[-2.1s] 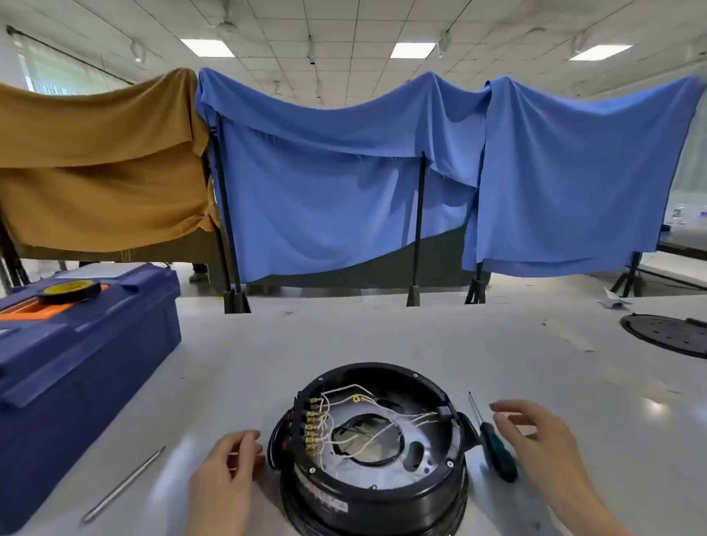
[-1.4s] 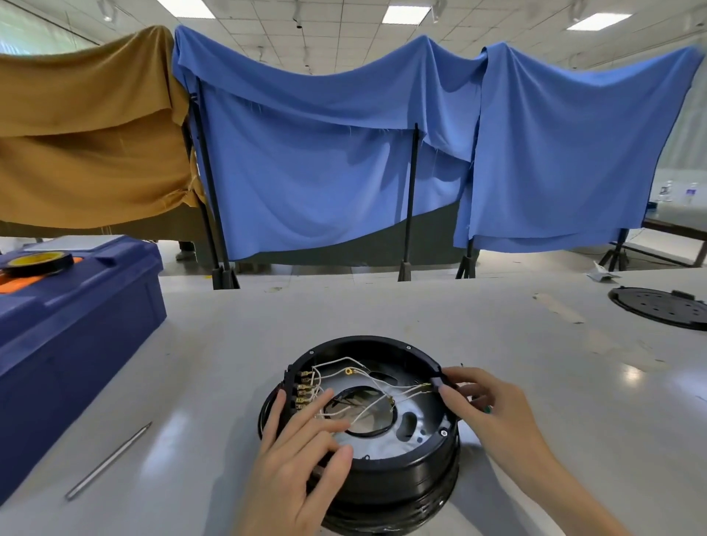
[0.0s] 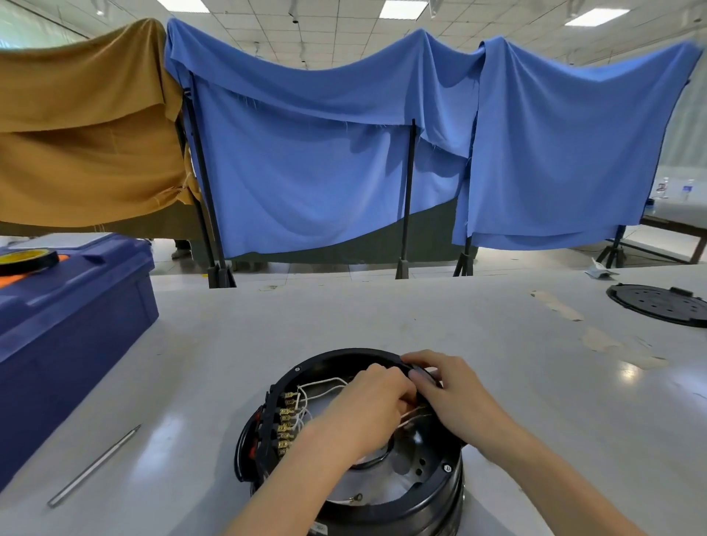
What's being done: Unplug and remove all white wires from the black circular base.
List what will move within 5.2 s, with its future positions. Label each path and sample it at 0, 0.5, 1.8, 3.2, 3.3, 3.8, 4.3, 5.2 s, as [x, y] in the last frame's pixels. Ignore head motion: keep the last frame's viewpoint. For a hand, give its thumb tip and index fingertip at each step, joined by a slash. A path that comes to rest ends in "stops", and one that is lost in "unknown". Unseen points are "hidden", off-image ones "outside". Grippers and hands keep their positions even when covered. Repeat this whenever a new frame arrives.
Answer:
black circular base: [353, 444] [355, 443] [354, 446] [350, 428] [350, 428] [350, 430] [341, 444] [341, 448]
white wire with metal terminals: hidden hidden hidden [398, 375] [412, 362] [417, 358] hidden hidden
left hand: [395, 393]/[406, 408] [399, 397]/[404, 407] [397, 390]/[402, 397] [413, 395]/[406, 332] [395, 385]/[381, 317] [349, 377]/[339, 329] [412, 404]/[410, 400] [357, 404]/[369, 410]
right hand: [412, 369]/[395, 359] [420, 370]/[404, 360] [422, 368]/[403, 358] [419, 364]/[416, 376] [434, 351]/[432, 364] [436, 359]/[435, 371] [397, 368]/[388, 360] [403, 376]/[392, 358]

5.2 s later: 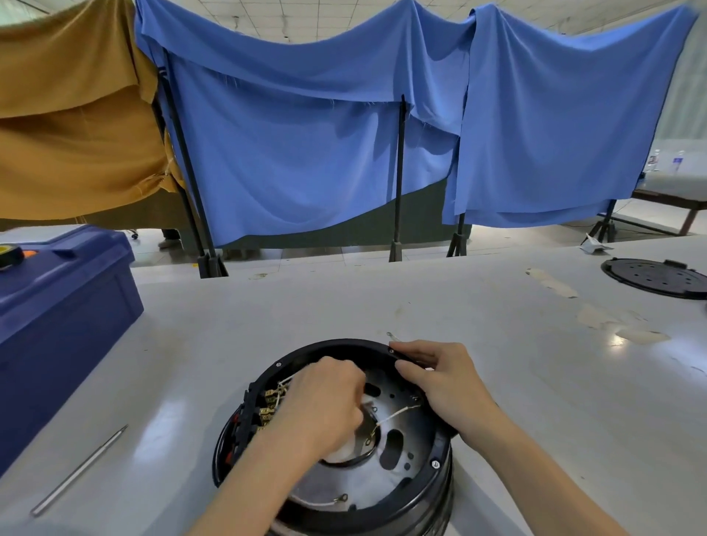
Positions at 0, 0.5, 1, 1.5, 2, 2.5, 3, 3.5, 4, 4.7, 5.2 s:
black circular base: [337, 438] [339, 436] [339, 435] [339, 435] [339, 439] [341, 442] [339, 445] [340, 450] [339, 450] [339, 457] [341, 450]
white wire with metal terminals: hidden hidden [372, 348] [367, 348] [360, 367] stops
white wire with metal terminals: [390, 418] [390, 418] [390, 418] [390, 418] [390, 418] [393, 415] [396, 412] [399, 409] [397, 414] [394, 412] [374, 395]
left hand: [351, 393]/[364, 398] [375, 365]/[382, 369] [367, 351]/[379, 333] [377, 356]/[378, 365] [346, 343]/[336, 341] [410, 401]/[403, 419] [402, 389]/[399, 382] [375, 407]/[381, 426] [372, 409]/[372, 418] [371, 405]/[371, 406] [350, 397]/[359, 414]
right hand: [398, 362]/[387, 344] [381, 365]/[382, 364] [415, 329]/[416, 334] [413, 324]/[412, 334] [404, 361]/[396, 353] [404, 374]/[390, 358] [411, 377]/[391, 358] [414, 376]/[392, 356] [413, 377]/[393, 356] [413, 377]/[393, 356] [405, 363]/[391, 356]

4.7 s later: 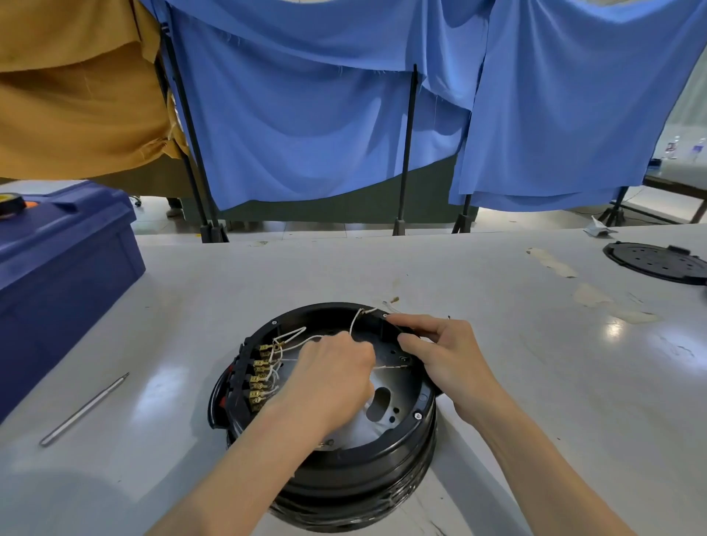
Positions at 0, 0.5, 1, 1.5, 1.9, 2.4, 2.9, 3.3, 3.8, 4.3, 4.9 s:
black circular base: [328, 409] [330, 403] [326, 386] [328, 373] [334, 379] [367, 411] [366, 422] [366, 424] [368, 426] stops
white wire with metal terminals: [382, 368] [365, 351] [383, 335] [415, 305] hidden hidden hidden hidden hidden hidden hidden
left hand: [362, 363]/[362, 364] [341, 354]/[349, 370] [378, 331]/[388, 330] [342, 315]/[338, 281] [303, 298]/[312, 286] [297, 329]/[308, 322] [295, 334]/[309, 328] [294, 334]/[308, 328] [295, 350]/[302, 331] [297, 350]/[301, 331] [286, 355]/[297, 326]
right hand: [404, 340]/[385, 319] [397, 326]/[384, 318] [388, 334]/[384, 337] [431, 293]/[429, 304] [395, 285]/[392, 282] [405, 333]/[386, 321] [291, 360]/[291, 365] [312, 371]/[300, 366] [321, 355]/[310, 366] [325, 359]/[312, 363] [289, 390]/[284, 394]

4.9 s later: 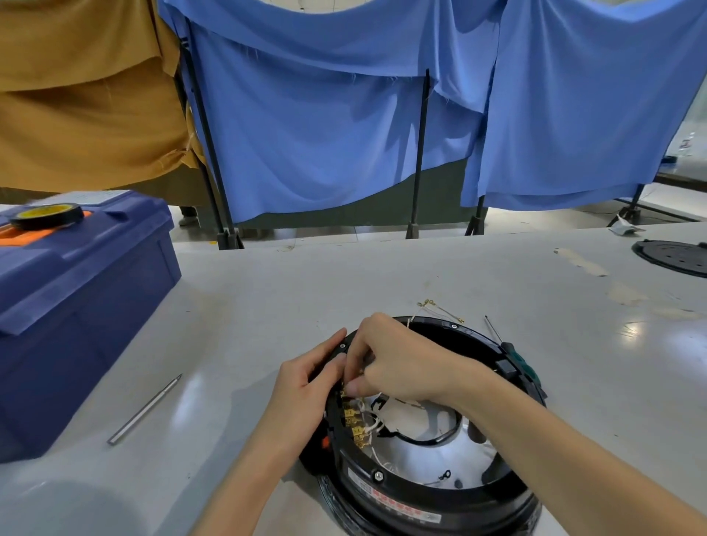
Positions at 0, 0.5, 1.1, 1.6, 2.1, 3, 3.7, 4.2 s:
left hand: [342, 355]/[349, 327] [343, 358]/[347, 332] [342, 360]/[349, 333] [347, 357]/[348, 329] [349, 369]/[356, 337] [344, 371]/[339, 335] [350, 375]/[342, 336] [353, 375]/[337, 334]
right hand: [351, 388]/[346, 392] [347, 377]/[356, 366] [373, 381]/[383, 379] [343, 413]/[346, 408] [353, 399]/[355, 400] [378, 393]/[378, 409] [357, 426]/[361, 430] [406, 419]/[407, 429]

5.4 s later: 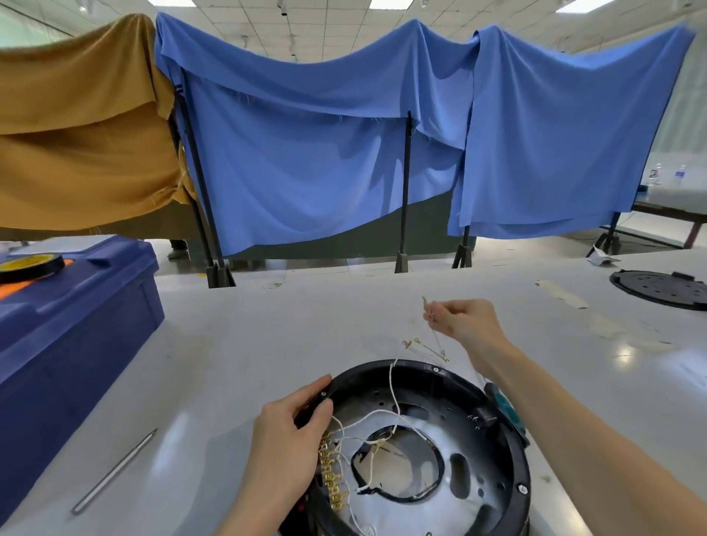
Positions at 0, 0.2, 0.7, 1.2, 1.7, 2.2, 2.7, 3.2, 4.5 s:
black circular base: [414, 455] [418, 449] [413, 473] [412, 489] [410, 488] [412, 477] [412, 477] [411, 486] [412, 489]
white wire with metal terminals: [433, 329] [424, 330] [419, 336] [414, 343] stops
white wire with metal terminals: hidden hidden hidden [341, 494] [369, 453] [426, 333] hidden hidden hidden
white wire with metal terminals: hidden hidden hidden hidden hidden hidden hidden [342, 457] [378, 443]
left hand: [330, 401]/[337, 375] [331, 402]/[337, 376] [327, 412]/[325, 385] [325, 426]/[322, 388] stops
right hand: [429, 305]/[425, 310] [426, 310]/[420, 319] [373, 381]/[369, 378] [329, 506]/[334, 498] [366, 458]/[375, 459] [430, 338]/[429, 337] [403, 339]/[398, 333] [329, 464]/[337, 457] [377, 450]/[384, 455]

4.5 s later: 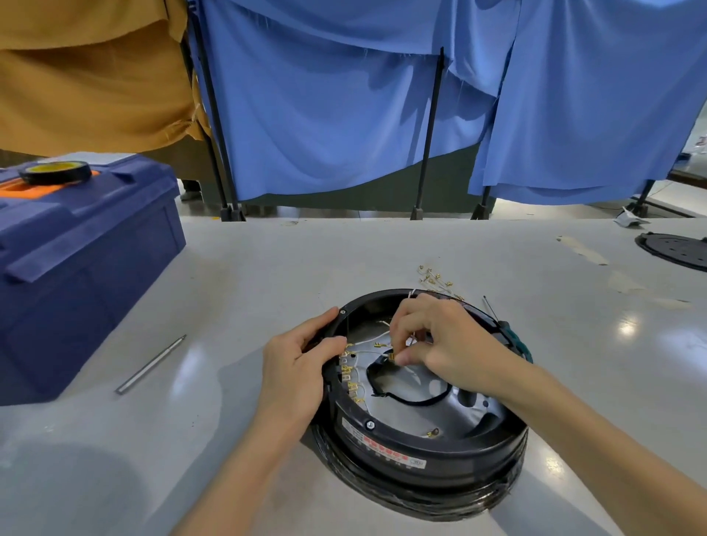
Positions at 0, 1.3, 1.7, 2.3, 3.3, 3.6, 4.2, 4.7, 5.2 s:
black circular base: [422, 398] [414, 395] [412, 402] [412, 404] [411, 409] [409, 399] [410, 389] stops
white wire with metal terminals: [411, 294] [411, 294] [411, 294] [411, 294] [411, 294] [411, 294] [420, 300] [429, 299] [447, 303]
white wire with metal terminals: [394, 356] [443, 281] hidden hidden hidden hidden hidden hidden hidden
white wire with metal terminals: [373, 339] [373, 339] [354, 347] [339, 345] [352, 325] [413, 262] [429, 259] stops
left hand: [341, 341]/[341, 308] [328, 342]/[334, 311] [327, 336]/[333, 311] [326, 334]/[331, 311] [326, 332]/[329, 311] [328, 336]/[333, 311] [328, 335]/[339, 312] [436, 330]/[422, 306] [434, 327]/[438, 328]
right hand: [392, 363]/[400, 365] [454, 282]/[446, 279] [351, 342]/[350, 340] [349, 342]/[346, 348] [364, 325]/[354, 332] [384, 256]/[382, 261] [423, 225]/[413, 226] [406, 221]/[397, 227] [411, 235]/[401, 226]

